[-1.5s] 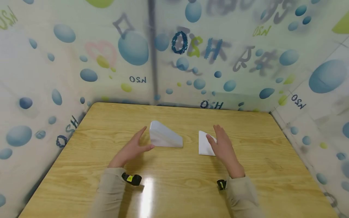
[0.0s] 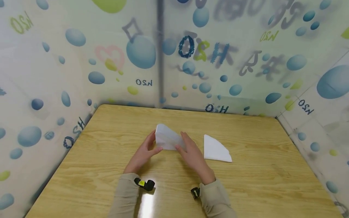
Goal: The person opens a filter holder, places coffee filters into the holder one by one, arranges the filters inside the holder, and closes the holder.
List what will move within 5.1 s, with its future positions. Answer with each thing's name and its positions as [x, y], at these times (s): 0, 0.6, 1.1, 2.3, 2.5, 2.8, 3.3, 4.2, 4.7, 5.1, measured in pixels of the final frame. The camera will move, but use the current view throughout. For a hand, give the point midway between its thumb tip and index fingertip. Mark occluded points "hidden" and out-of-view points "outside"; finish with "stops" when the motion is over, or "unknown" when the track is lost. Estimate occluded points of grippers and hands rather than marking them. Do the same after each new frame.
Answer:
white filter holder with translucent hinged lid: [167, 139] [168, 140] [167, 141] [165, 146] [165, 148] [164, 148] [164, 149] [160, 149] stops
left hand: [156, 138] [158, 141] [158, 142] [159, 146] [160, 147] stops

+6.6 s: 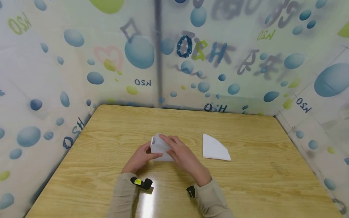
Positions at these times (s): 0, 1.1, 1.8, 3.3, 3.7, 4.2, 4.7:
right hand: [161, 144] [171, 139] [177, 138] [189, 139] [192, 140] [194, 143] [196, 144]

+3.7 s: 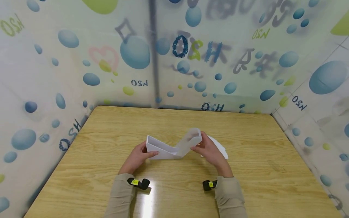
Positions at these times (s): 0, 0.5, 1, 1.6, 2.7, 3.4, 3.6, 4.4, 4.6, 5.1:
white paper coffee filter: [219, 148] [219, 148] [219, 148] [219, 148] [219, 148] [219, 148] [210, 154] stops
right hand: [189, 140] [192, 143] [193, 143] [197, 140] [214, 138] [215, 142] [215, 143] [216, 148] stops

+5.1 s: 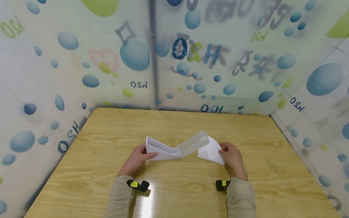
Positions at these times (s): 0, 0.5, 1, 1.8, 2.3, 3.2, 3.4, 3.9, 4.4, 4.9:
white paper coffee filter: [211, 151] [211, 149] [213, 147] [213, 145] [213, 143] [216, 134] [215, 132] [212, 126] [213, 119] [192, 120]
right hand: [217, 148] [218, 147] [220, 145] [220, 144] [219, 143] [223, 137] [222, 136] [218, 132] [220, 126] [204, 127]

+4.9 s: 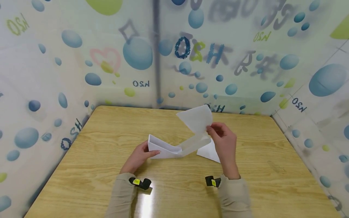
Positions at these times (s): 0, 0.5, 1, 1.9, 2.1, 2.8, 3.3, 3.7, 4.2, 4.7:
white paper coffee filter: [197, 119] [176, 133] [168, 141] [164, 146] stops
right hand: [206, 126] [186, 135] [177, 140] [170, 148] [170, 149] [170, 150] [177, 145] [186, 140] [205, 138] [208, 137]

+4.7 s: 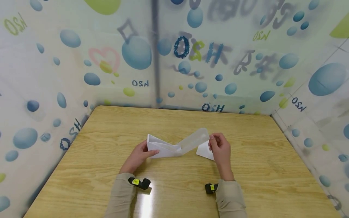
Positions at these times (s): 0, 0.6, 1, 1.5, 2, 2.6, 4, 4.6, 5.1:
white paper coffee filter: [206, 151] [206, 151] [206, 151] [209, 148] [209, 148] [210, 142] [218, 121] [208, 116] hidden
right hand: [207, 137] [209, 137] [212, 142] [213, 148] [215, 149] [217, 143] [222, 132] [220, 128] [210, 127]

